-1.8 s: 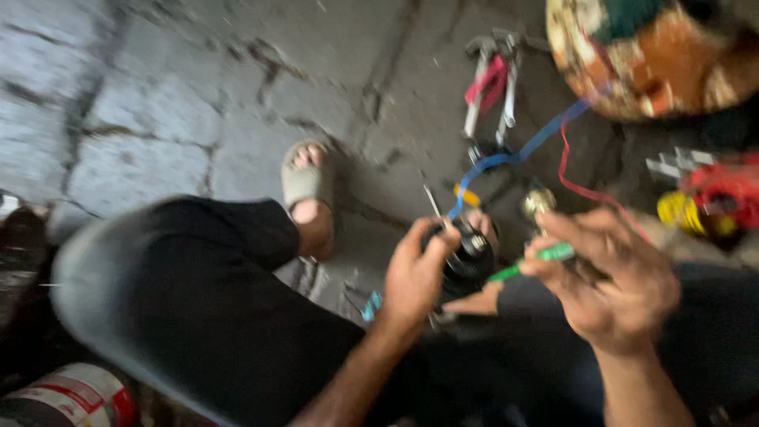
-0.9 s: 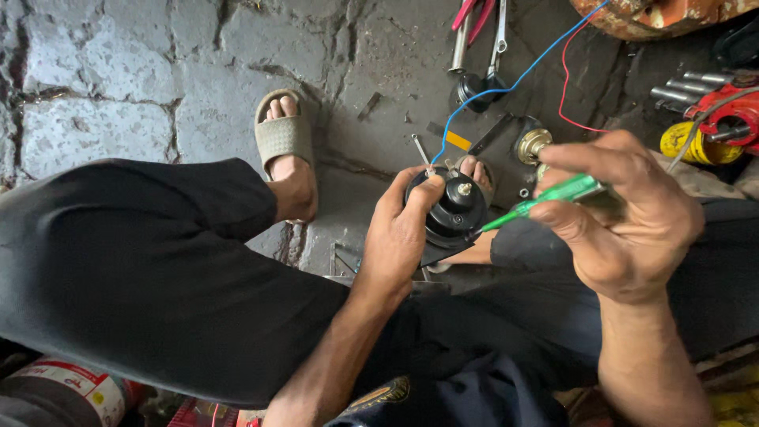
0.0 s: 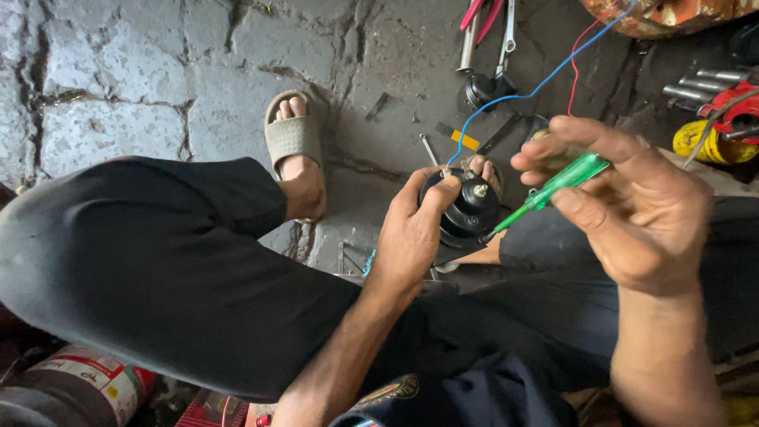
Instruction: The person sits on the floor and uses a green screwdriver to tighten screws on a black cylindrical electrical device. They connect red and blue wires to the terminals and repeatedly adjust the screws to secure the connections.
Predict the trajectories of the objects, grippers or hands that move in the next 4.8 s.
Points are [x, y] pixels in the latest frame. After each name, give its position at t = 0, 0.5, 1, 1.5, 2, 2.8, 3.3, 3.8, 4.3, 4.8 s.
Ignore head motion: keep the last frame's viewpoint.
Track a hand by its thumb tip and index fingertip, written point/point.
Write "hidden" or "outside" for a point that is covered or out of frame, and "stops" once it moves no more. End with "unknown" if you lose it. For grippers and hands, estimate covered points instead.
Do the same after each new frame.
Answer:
black electric horn: [467, 211] [488, 218] [504, 230] [518, 200] [535, 163] [546, 187] [548, 193] stops
green screwdriver: [548, 195] [576, 211] [594, 223] [612, 180] [641, 122] [654, 157] [654, 169] [662, 162] [677, 169] [668, 181]
blue wire: [530, 95] [554, 110] [571, 122] [588, 85] [607, 35] [616, 66] [617, 73] [625, 78] [628, 82] [626, 84]
left hand: [447, 181]/[460, 177] [470, 189]/[482, 186] [487, 201]/[498, 201] [501, 170]/[525, 174] [517, 133]/[536, 140] [526, 156]/[538, 161] [530, 161]/[543, 168] [532, 165]/[545, 170] stops
right hand: [557, 195]/[566, 135] [590, 204]/[597, 141] [603, 215]/[616, 161] [605, 173]/[626, 112] [626, 115]/[652, 47] [648, 149]/[669, 82] [649, 159]/[672, 92] [672, 158]/[685, 106] [692, 168]/[703, 114] [663, 180]/[688, 127]

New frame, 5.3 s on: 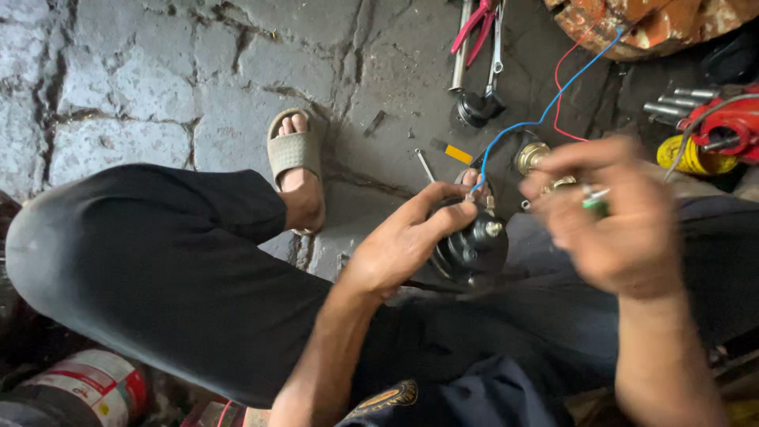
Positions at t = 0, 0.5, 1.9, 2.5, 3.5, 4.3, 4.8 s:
black electric horn: [472, 244] [493, 146] [479, 177] [482, 166] [431, 129] [472, 108] [477, 97]
green screwdriver: [593, 203] [562, 155] [568, 219] [679, 253] [511, 226] [547, 205] [549, 187]
blue wire: [541, 121] [588, 20] [598, 31] [578, 45] [539, 28] outside outside
left hand: [468, 205]/[475, 196] [431, 83]/[433, 51] [486, 230]/[474, 146] [518, 220]/[480, 143] [479, 165]/[433, 122] [522, 146]/[447, 63] [510, 140]/[452, 41]
right hand: [552, 193]/[550, 159] [532, 162]/[529, 108] [512, 229]/[513, 212] [698, 235]/[756, 176] [538, 284]/[553, 255] [562, 226]/[563, 185] [559, 194]/[569, 167]

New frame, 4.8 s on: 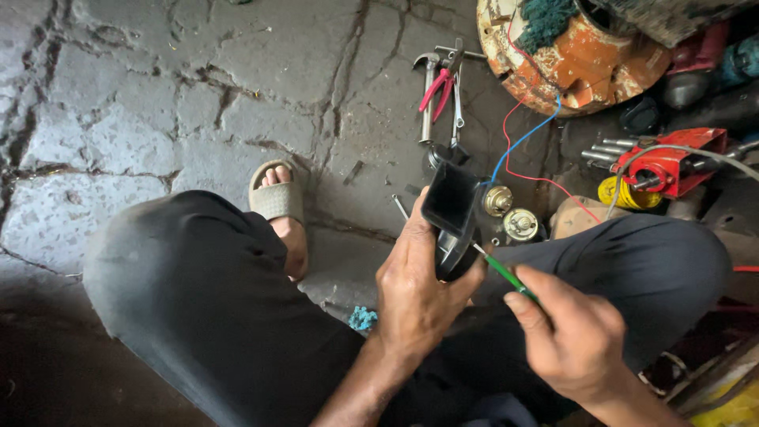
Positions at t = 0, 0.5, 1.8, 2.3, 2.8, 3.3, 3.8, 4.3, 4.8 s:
black electric horn: [453, 221] [443, 218] [437, 221] [438, 217] [434, 209] [431, 209] [422, 218] [413, 225] [415, 231]
green screwdriver: [512, 280] [501, 272] [492, 283] [483, 269] [480, 260] [484, 257] [488, 272] [477, 281] [465, 277]
blue wire: [517, 144] [510, 134] [497, 131] [505, 131] [500, 123] [497, 124] [493, 127] [485, 138] [482, 144]
left hand: [480, 249]/[432, 186] [473, 248]/[421, 181] [468, 250]/[411, 190] [468, 247]/[417, 186] [463, 240]/[408, 177] [462, 238]/[409, 177] [450, 248]/[398, 185] [443, 250]/[395, 195] [444, 256]/[396, 202]
right hand: [521, 287]/[524, 263] [514, 278]/[502, 276] [483, 285]/[475, 281] [485, 278]/[483, 275] [484, 265]/[483, 271] [480, 261]/[495, 252] [479, 270]/[492, 260] [465, 282]/[476, 269] [472, 281]/[462, 274]

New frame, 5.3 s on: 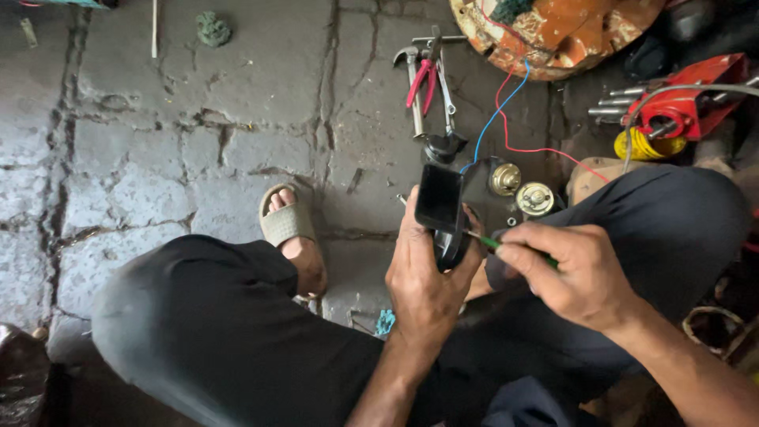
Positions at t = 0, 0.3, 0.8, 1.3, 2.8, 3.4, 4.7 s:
black electric horn: [442, 215] [443, 222] [436, 225] [428, 223] [424, 233] [424, 233] [437, 231]
green screwdriver: [510, 250] [515, 256] [513, 262] [508, 259] [484, 269] [481, 266] [503, 277]
blue wire: [493, 116] [500, 132] [496, 140] [490, 145] [490, 156] [489, 154] [494, 141]
left hand: [474, 226]/[424, 189] [474, 239]/[424, 194] [472, 237]/[423, 195] [463, 229]/[427, 204] [463, 250]/[432, 221] [459, 248]/[426, 217] [465, 252]/[431, 203]
right hand: [507, 251]/[503, 245] [504, 258]/[512, 243] [502, 266]/[518, 249] [501, 269]/[509, 248] [486, 280]/[492, 257] [485, 279]/[491, 251] [490, 268]/[478, 277]

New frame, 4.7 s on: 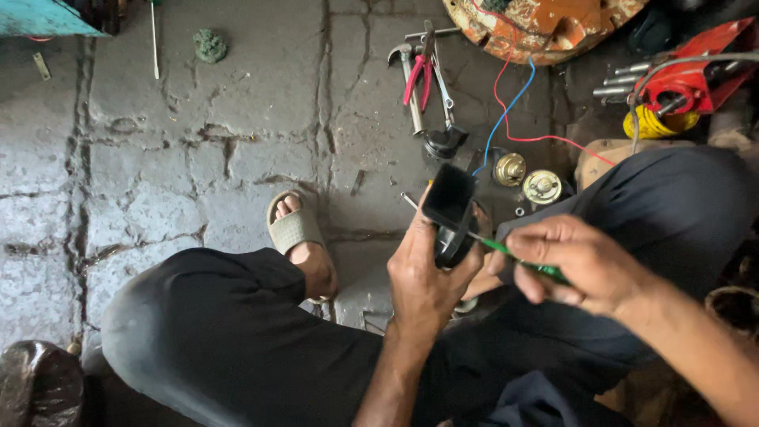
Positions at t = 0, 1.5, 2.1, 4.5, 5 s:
black electric horn: [449, 215] [449, 206] [448, 204] [418, 267] [394, 269]
green screwdriver: [519, 257] [497, 237] [493, 231] hidden outside
blue wire: [500, 119] [502, 114] [502, 119] [505, 152] [515, 154]
red wire: [511, 139] [511, 139] [511, 139] [511, 139] [530, 137]
left hand: [479, 235]/[441, 187] [480, 228]/[453, 193] [479, 221]/[449, 191] [333, 239]/[407, 209] [334, 246]/[400, 215]
right hand: [506, 249]/[494, 260] [506, 245]/[513, 224] [496, 239]/[505, 219] unknown

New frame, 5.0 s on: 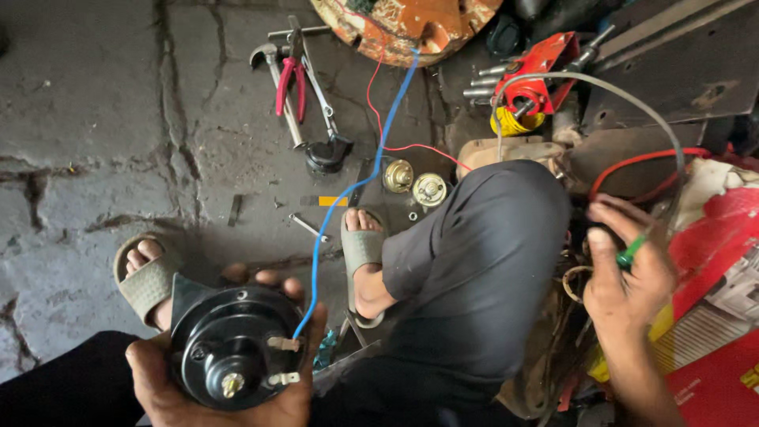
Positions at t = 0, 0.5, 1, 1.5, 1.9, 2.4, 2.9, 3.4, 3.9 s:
black electric horn: [235, 346] [242, 282] [202, 318] [210, 330] [224, 324] [229, 327] [231, 330] [231, 337] [237, 335]
green screwdriver: [634, 247] [568, 282] [485, 325] [378, 381] [378, 380] [375, 382] [386, 368] [391, 384] [384, 395]
blue wire: [365, 180] [300, 200] [273, 198] [305, 189] [308, 194] [310, 199] [309, 204] [306, 209] [308, 213]
red wire: [389, 149] [377, 147] [361, 144] [297, 192] [311, 196] [305, 195] [288, 195] [307, 202] [285, 199]
left hand: [136, 340]/[236, 272] [124, 295]/[210, 230] [88, 341]/[191, 266] [114, 353]/[199, 282] [133, 344]/[211, 278] [140, 343]/[206, 284] [142, 344]/[205, 287] [136, 354]/[205, 290] [146, 350]/[209, 288]

